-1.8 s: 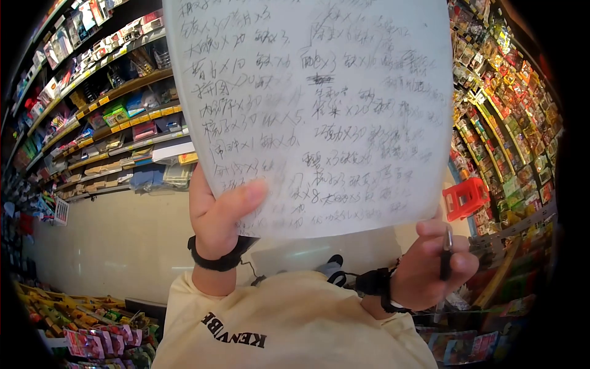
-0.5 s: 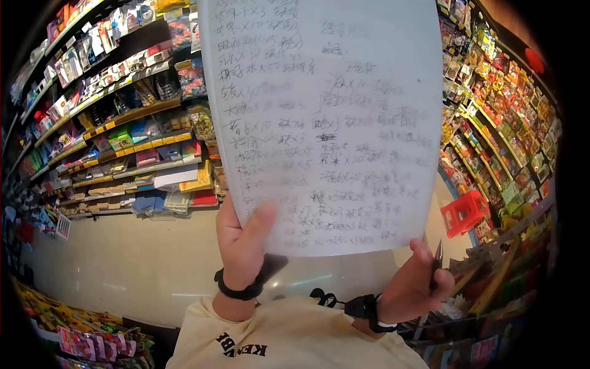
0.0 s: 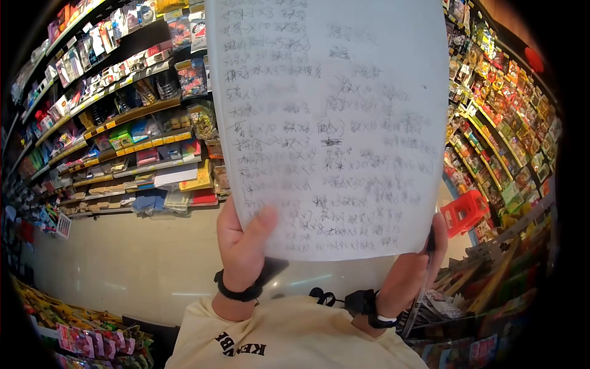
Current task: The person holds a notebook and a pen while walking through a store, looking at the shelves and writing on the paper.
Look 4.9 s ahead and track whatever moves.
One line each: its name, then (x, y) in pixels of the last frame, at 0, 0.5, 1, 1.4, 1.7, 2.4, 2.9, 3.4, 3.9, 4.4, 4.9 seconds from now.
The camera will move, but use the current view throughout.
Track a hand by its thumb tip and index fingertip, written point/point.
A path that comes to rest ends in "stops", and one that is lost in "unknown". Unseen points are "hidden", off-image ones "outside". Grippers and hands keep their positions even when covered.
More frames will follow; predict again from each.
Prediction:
handwritten white paper notebook: (330, 120) (328, 122) (329, 122) (331, 117) (349, 94) (356, 73) (338, 72) (334, 69) (334, 67) (329, 65) (340, 61)
black and clear pen: (425, 277) (419, 284) (419, 280) (419, 253) (431, 196) (432, 116) (416, 108) (415, 107) (414, 107) (409, 102) (415, 103)
right hand: (431, 258)/(437, 219) (416, 251)/(423, 217) (416, 251)/(426, 218) (413, 224)/(419, 196) (424, 172)/(425, 158) (438, 127)/(434, 118) (424, 117)/(418, 110) (423, 116)/(417, 110) (423, 117)/(416, 111) (417, 111)/(410, 108) (422, 112)/(416, 109)

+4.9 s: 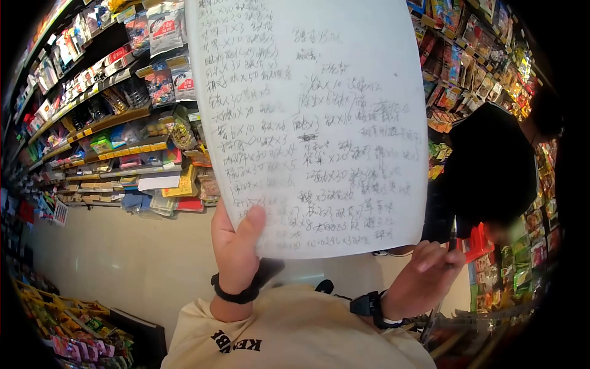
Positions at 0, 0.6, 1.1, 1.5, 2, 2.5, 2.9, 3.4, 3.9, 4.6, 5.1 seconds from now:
handwritten white paper notebook: (312, 118) (320, 124) (310, 121) (324, 117) (343, 119) (353, 126) (356, 130) (350, 129) (318, 135) (354, 126) (349, 129)
black and clear pen: (453, 242) (453, 241) (429, 274) (421, 288) (446, 277) (446, 279) (445, 286) (442, 290) (434, 300) (445, 291) (441, 294)
left hand: (256, 209)/(251, 176) (265, 214)/(259, 183) (253, 226)/(246, 189) (266, 232)/(257, 190) (296, 246)/(274, 200) (312, 250)/(292, 209) (311, 257)/(289, 210) (302, 269)/(274, 218) unknown
right hand: (455, 271)/(448, 257) (457, 272)/(448, 258) (431, 260)/(439, 224) (418, 263)/(428, 226) (440, 256)/(440, 223) (443, 255)/(442, 227) (444, 267)/(441, 234) (439, 270)/(439, 240) (427, 284)/(430, 254) (445, 267)/(439, 243) (434, 271)/(433, 245)

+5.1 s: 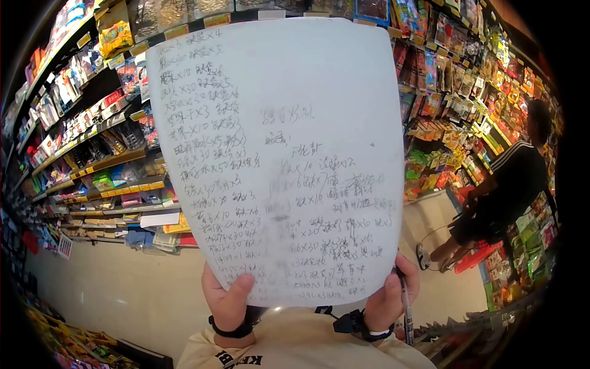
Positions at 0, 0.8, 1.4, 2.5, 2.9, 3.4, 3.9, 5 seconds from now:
handwritten white paper notebook: (281, 161) (291, 172) (288, 168) (278, 169) (276, 174) (263, 176) (264, 176) (240, 329)
black and clear pen: (406, 303) (409, 314) (406, 310) (408, 307) (401, 314) (406, 316) (407, 320) outside
left hand: (245, 277)/(230, 239) (253, 283)/(238, 247) (252, 282)/(237, 244) (244, 282)/(231, 247) (244, 287)/(230, 254) (230, 292)/(219, 258) (227, 299)/(213, 258) outside
right hand: (393, 281)/(392, 255) (393, 294)/(399, 265) (388, 288)/(402, 258) (383, 282)/(383, 262) (373, 284)/(383, 265) (381, 294)/(380, 282) (389, 295)/(377, 291) outside/(365, 361)

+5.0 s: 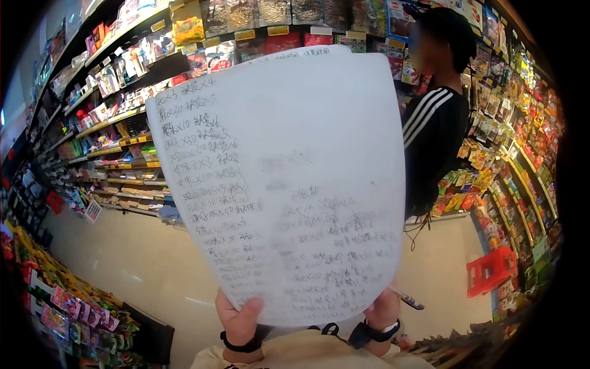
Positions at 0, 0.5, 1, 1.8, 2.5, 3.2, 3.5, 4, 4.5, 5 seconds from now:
handwritten white paper notebook: (286, 184) (183, 182) (151, 181) (188, 153) (108, 174) (54, 219) (44, 219) (38, 241) (32, 240) (37, 207)
black and clear pen: (407, 299) (301, 295) (245, 270) (300, 221) hidden hidden hidden hidden hidden hidden
left hand: (256, 300)/(233, 262) (157, 270)/(153, 244) (124, 253)/(126, 233) (160, 227)/(158, 210) (97, 229)/(95, 220) (59, 245)/(54, 245) (52, 236)/(50, 238) (49, 244)/(46, 250) (45, 253)/(43, 258) (45, 219)/(43, 222)
right hand: (383, 287)/(368, 267) (282, 277)/(268, 268) (223, 269)/(217, 261) (274, 230)/(264, 214) (156, 203)/(153, 193) (87, 210)/(86, 215) (77, 198)/(72, 210) (64, 217)/(63, 228) (56, 225)/(55, 235) (59, 197)/(57, 204)

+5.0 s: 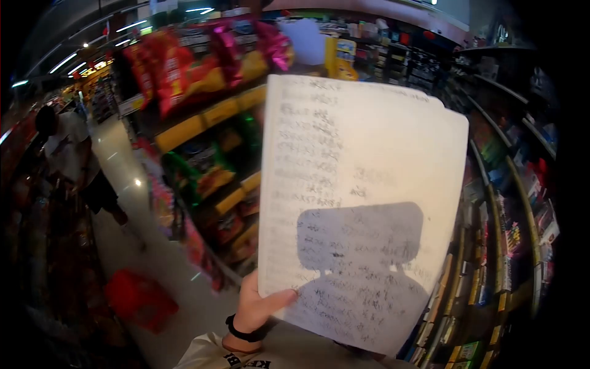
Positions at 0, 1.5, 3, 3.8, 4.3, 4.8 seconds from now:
handwritten white paper notebook: (360, 208) (434, 120) (425, 93) (394, 76) (369, 63) (346, 53)
black and clear pen: hidden (466, 167) hidden hidden (392, 74) (368, 63)
left hand: (290, 293)/(290, 263) (426, 132)/(422, 129) (422, 95)/(419, 93) unknown
right hand: (405, 295)/(390, 271) (458, 160)/(455, 156) (437, 109)/(437, 110) (415, 86)/(409, 84) (388, 72)/(382, 72) (363, 62)/(358, 62)

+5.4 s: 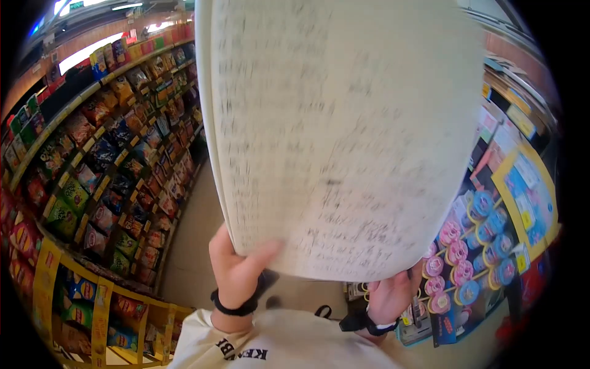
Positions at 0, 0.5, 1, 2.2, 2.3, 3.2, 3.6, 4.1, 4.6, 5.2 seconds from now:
handwritten white paper notebook: (336, 129) (303, 76) (316, 59) (292, 44) (296, 40) (292, 33) stops
left hand: (276, 244)/(265, 213) (277, 118)/(271, 109) (304, 80)/(299, 77) (285, 54)/(279, 52) (289, 50)/(283, 49) (287, 42)/(283, 40) (286, 41)/(283, 39) (292, 38)/(289, 37) (290, 38)/(287, 37) (287, 37)/(285, 37)
right hand: (404, 278)/(409, 246) (356, 145)/(355, 131) (358, 92)/(353, 93) (319, 63)/(314, 60) (322, 60)/(317, 57) (307, 46)/(302, 46) (304, 41)/(304, 42) (309, 40)/(307, 39) (305, 41)/(304, 40) (300, 39)/(299, 39)

